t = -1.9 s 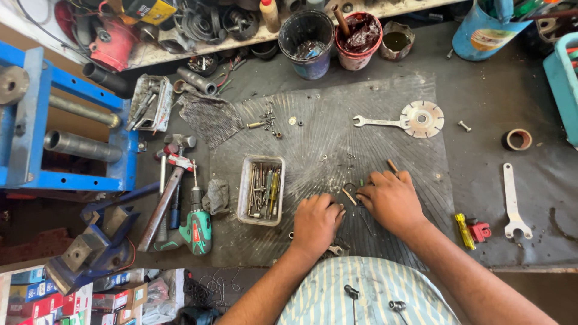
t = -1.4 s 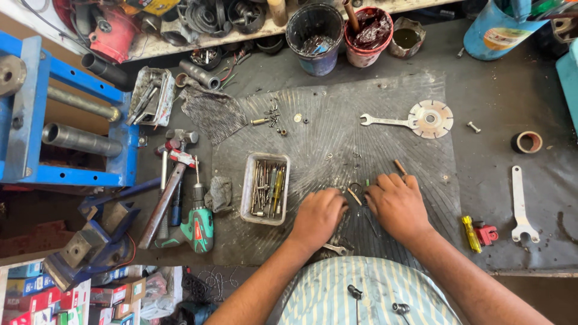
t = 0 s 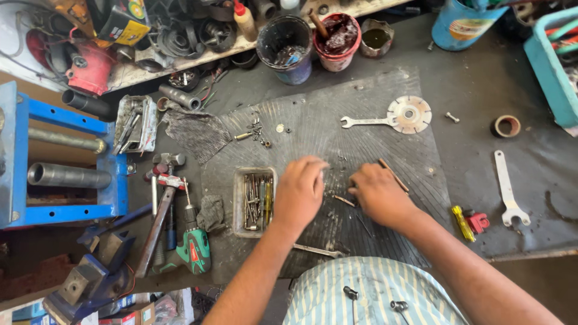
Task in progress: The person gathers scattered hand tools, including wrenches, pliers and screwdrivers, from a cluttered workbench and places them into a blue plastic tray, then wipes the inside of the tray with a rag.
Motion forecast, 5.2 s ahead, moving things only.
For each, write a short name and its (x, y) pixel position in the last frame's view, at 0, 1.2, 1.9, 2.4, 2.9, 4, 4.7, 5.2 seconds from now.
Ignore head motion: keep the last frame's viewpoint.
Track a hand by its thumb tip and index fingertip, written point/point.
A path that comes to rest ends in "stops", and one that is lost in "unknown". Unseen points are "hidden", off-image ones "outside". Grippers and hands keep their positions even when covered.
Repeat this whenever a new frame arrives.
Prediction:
left hand: (318, 175)/(322, 166) (329, 235)/(331, 227) (355, 216)/(351, 208) (354, 235)/(362, 228) (355, 230)/(354, 228) (350, 200)/(370, 184) (381, 195)/(385, 182) (347, 215)/(353, 194)
right hand: (353, 191)/(354, 183) (424, 286)/(427, 287) (382, 223)/(384, 210) (403, 202)/(407, 191) (398, 217)/(400, 204) outside (394, 175)/(393, 160) (454, 130)/(465, 119)

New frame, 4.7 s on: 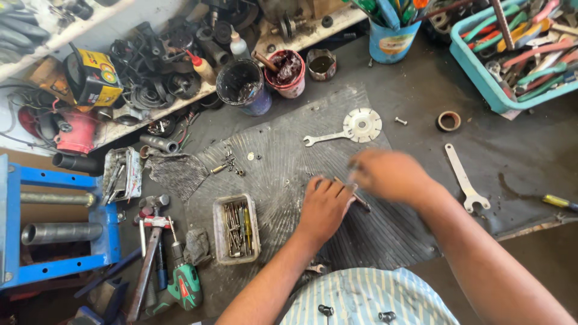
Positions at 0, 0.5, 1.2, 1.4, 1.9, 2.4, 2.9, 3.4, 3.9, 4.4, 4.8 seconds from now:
silver bolt: (400, 120) (402, 120) (349, 210) (347, 218) (343, 232) (347, 231) (347, 231) (340, 226) (328, 214) (325, 215) (323, 215)
small metal screw: (370, 62) (370, 62) (370, 62) (370, 62) (370, 62) (370, 62) (370, 62) (370, 62) (370, 62) (367, 68) (363, 73)
left hand: (351, 201)/(352, 188) (321, 225)/(320, 204) (340, 221)/(349, 212) (341, 221)/(348, 219) (337, 225)/(345, 234) (343, 232)/(344, 229) (341, 226)/(350, 241) (336, 222)/(339, 231) (328, 219)/(325, 214) (326, 224)/(325, 212) (319, 218)/(320, 207)
right hand: (356, 180)/(354, 166) (409, 129)/(417, 118) (358, 211)/(360, 202) (349, 228)/(351, 218) (359, 237)/(349, 225) (355, 235)/(352, 224) (354, 234)/(351, 223) (341, 225)/(347, 224) (341, 198)/(344, 208) (360, 66)/(357, 61) (359, 77)/(356, 69)

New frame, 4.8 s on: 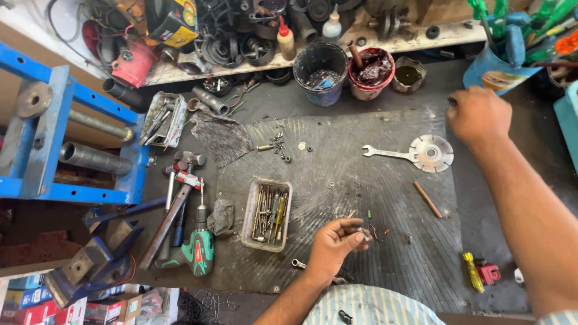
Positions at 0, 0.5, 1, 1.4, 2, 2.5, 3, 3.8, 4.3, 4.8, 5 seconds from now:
small combination wrench: (301, 265) (301, 265) (301, 265) (301, 265) (301, 265) (301, 265) (299, 251) (255, 210) stops
small metal screw: (451, 101) (371, 235) hidden hidden hidden hidden hidden hidden hidden hidden hidden
left hand: (359, 235)/(361, 224) (365, 235)/(377, 228) (281, 160)/(281, 148) (280, 157)/(282, 149) (271, 276)/(276, 260) (279, 267)/(279, 259) (268, 271)/(267, 261) (243, 269)/(243, 260) (241, 265)/(242, 255) (249, 241)/(246, 231) (254, 224)/(249, 217)
right hand: (450, 106)/(449, 96) (375, 241)/(375, 226) (370, 287)/(381, 244) (347, 317)/(355, 296) (330, 297)/(339, 278) (334, 291)/(343, 274) (310, 273)/(320, 270) (255, 228)/(265, 227) (251, 252)/(253, 241) (291, 284)/(293, 264) (307, 289)/(309, 270)

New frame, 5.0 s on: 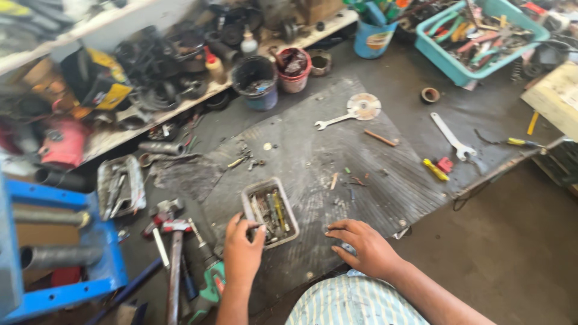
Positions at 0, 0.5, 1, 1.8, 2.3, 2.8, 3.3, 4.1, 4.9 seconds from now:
clear plastic box of drill bits: (269, 212) (275, 206) (368, 119) (386, 92) (269, 215) (236, 240) (237, 238) stops
small combination wrench: (256, 211) (260, 206) hidden hidden hidden (228, 246) stops
left hand: (263, 226)/(255, 224) (265, 218)/(260, 214) (358, 129)/(349, 125) (379, 106)/(373, 105) (266, 232)/(258, 229) (231, 253)/(221, 251) (237, 249)/(228, 246) (376, 238)/(382, 214) (337, 192)/(325, 169)
right hand: (336, 250)/(329, 234) (425, 194)/(421, 181) (466, 141)/(468, 132) (459, 145)/(462, 138) (463, 146)/(463, 143) (423, 166)/(425, 158) (387, 179)/(391, 172) (391, 178)/(394, 173) (385, 181)/(384, 170)

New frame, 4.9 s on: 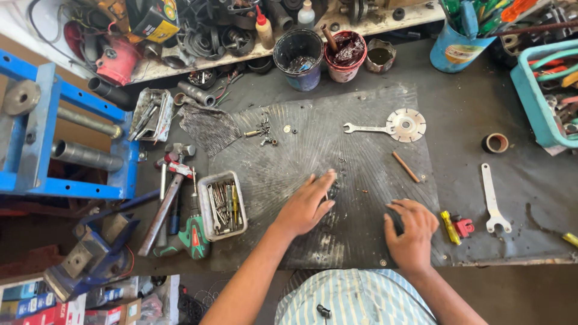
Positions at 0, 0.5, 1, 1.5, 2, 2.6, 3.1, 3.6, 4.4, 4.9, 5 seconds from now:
left hand: (332, 205)/(332, 177) (325, 186)/(319, 175) (330, 188)/(327, 185) (331, 190)/(329, 187) (337, 191)/(331, 188) (293, 187)/(299, 190) (340, 189)/(349, 193) (256, 138)/(258, 137) (322, 187)/(321, 182) stops
right hand: (386, 216)/(390, 205) (342, 161)/(342, 150) (345, 168)/(343, 164) (344, 174)/(343, 168) (345, 173)/(343, 173) (338, 178)/(339, 171) (336, 210)/(333, 198) (360, 194)/(359, 187) (352, 196)/(354, 189) (354, 204)/(355, 196) (356, 204)/(357, 196)

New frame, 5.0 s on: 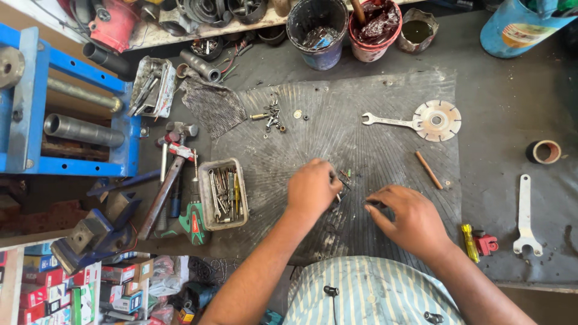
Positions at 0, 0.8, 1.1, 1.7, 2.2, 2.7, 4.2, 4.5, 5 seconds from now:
left hand: (336, 180)/(330, 178) (339, 180)/(337, 169) (364, 212)/(347, 194) (372, 257)/(362, 228) (377, 253)/(368, 231) (371, 230)/(374, 225) (339, 177)/(351, 168) (340, 182)/(338, 173) (336, 195)/(328, 166)
right hand: (369, 210)/(372, 201) (367, 215)/(369, 203) (376, 223)/(380, 200) (383, 269)/(383, 247) (386, 262)/(391, 246) (383, 233)/(388, 224) (408, 226)/(407, 214) (400, 242)/(403, 229) (380, 250)/(386, 236)

